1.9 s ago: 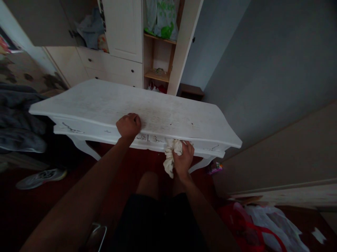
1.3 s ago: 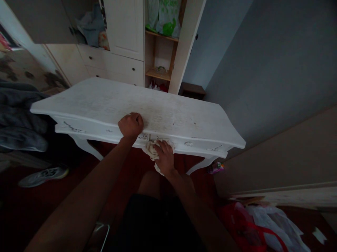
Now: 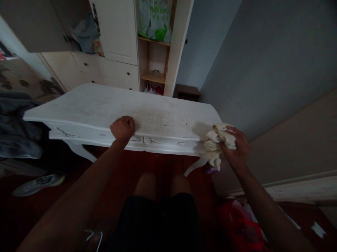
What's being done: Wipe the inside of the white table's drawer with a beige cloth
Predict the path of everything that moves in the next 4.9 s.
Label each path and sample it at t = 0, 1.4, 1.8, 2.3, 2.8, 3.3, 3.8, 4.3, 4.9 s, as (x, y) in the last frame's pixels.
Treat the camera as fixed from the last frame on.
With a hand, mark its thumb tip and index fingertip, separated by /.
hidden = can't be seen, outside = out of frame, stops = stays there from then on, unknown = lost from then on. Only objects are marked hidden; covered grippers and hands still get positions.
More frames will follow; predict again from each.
beige cloth: (217, 142) (189, 116) (188, 116) (188, 116) (192, 116) stops
left hand: (131, 119)/(131, 121) (130, 119)/(132, 122) (130, 119)/(133, 122) (130, 119)/(132, 121) (130, 119)/(132, 121) (130, 119)/(131, 120) (130, 118)/(130, 119) (127, 118)/(130, 118) (173, 147)/(177, 148)
right hand: (220, 140)/(224, 132) (190, 117)/(192, 109) (190, 119)/(192, 109) (190, 119)/(192, 109) (194, 121)/(206, 105) (219, 118)/(216, 124) (218, 119)/(215, 125) stops

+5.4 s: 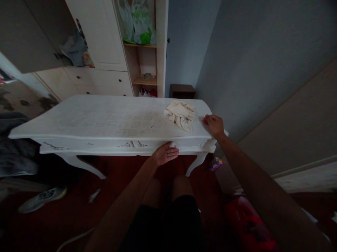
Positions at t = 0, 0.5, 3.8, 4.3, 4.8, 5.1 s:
beige cloth: (180, 114) (180, 114) (171, 153) (193, 156) (168, 154) (154, 153)
white table drawer: (172, 145) (173, 158) hidden (170, 182) (173, 180) (176, 179)
left hand: (171, 144)/(175, 147) (176, 168)/(178, 172) unknown
right hand: (206, 116)/(203, 122) (206, 115)/(203, 121) (179, 162)/(173, 140) (195, 152)/(198, 146) unknown

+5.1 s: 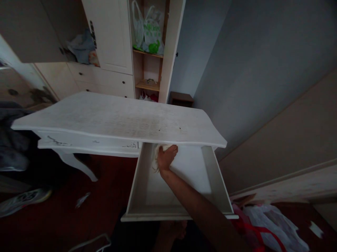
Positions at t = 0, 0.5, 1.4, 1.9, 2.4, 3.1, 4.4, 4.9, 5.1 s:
beige cloth: (158, 155) (149, 162) (140, 190) (147, 167) (140, 183) (174, 200) (191, 159) (191, 166) (192, 169)
left hand: (180, 215)/(180, 211) (184, 220)/(184, 225) (185, 222)/(185, 229) (186, 222)/(186, 228) (186, 221)/(187, 227) unknown
right hand: (162, 147)/(172, 143) (148, 154)/(150, 143) (146, 204)/(132, 186) (151, 171)/(145, 154) (143, 196)/(130, 190) (182, 226)/(165, 219) (196, 157)/(194, 161) (192, 166)/(195, 155) (192, 166)/(198, 159)

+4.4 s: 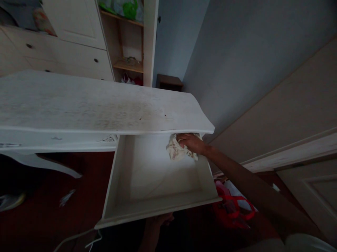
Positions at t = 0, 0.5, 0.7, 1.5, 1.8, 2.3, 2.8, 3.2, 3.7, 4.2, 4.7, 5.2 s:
beige cloth: (178, 148) (178, 155) (179, 158) (154, 160) (141, 160) (142, 167) (144, 181) (143, 177) (168, 179) (185, 183) (182, 180) (180, 159)
white table drawer: (160, 177) (159, 176) (160, 176) (163, 173) (164, 172) (164, 172) (165, 171) (165, 171) (165, 170) (164, 170) (163, 173) (161, 175)
right hand: (183, 146)/(181, 150) (179, 155)/(182, 144) (179, 155)/(185, 147) (151, 145)/(156, 140) (133, 148)/(137, 140) (133, 165)/(130, 160) (128, 201)/(127, 202) (128, 195)/(130, 200) (163, 191)/(158, 200) (193, 188)/(179, 191) (197, 182)/(179, 172) (185, 157)/(176, 154)

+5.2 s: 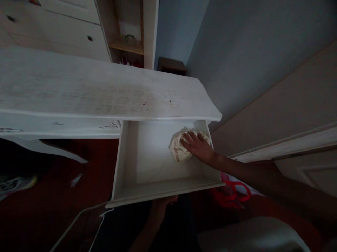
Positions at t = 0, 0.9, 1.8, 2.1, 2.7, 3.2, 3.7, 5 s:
beige cloth: (184, 146) (179, 141) (176, 137) (175, 136) (155, 140) (140, 148) hidden (175, 160)

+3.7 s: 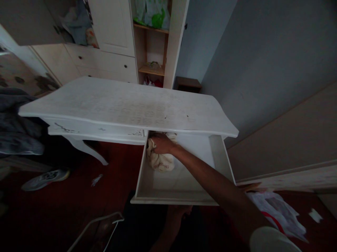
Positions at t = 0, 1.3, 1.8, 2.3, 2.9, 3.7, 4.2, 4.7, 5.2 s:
beige cloth: hidden (190, 171) (205, 167) (202, 161) (198, 155) (180, 156) (161, 155) (155, 175) (154, 167)

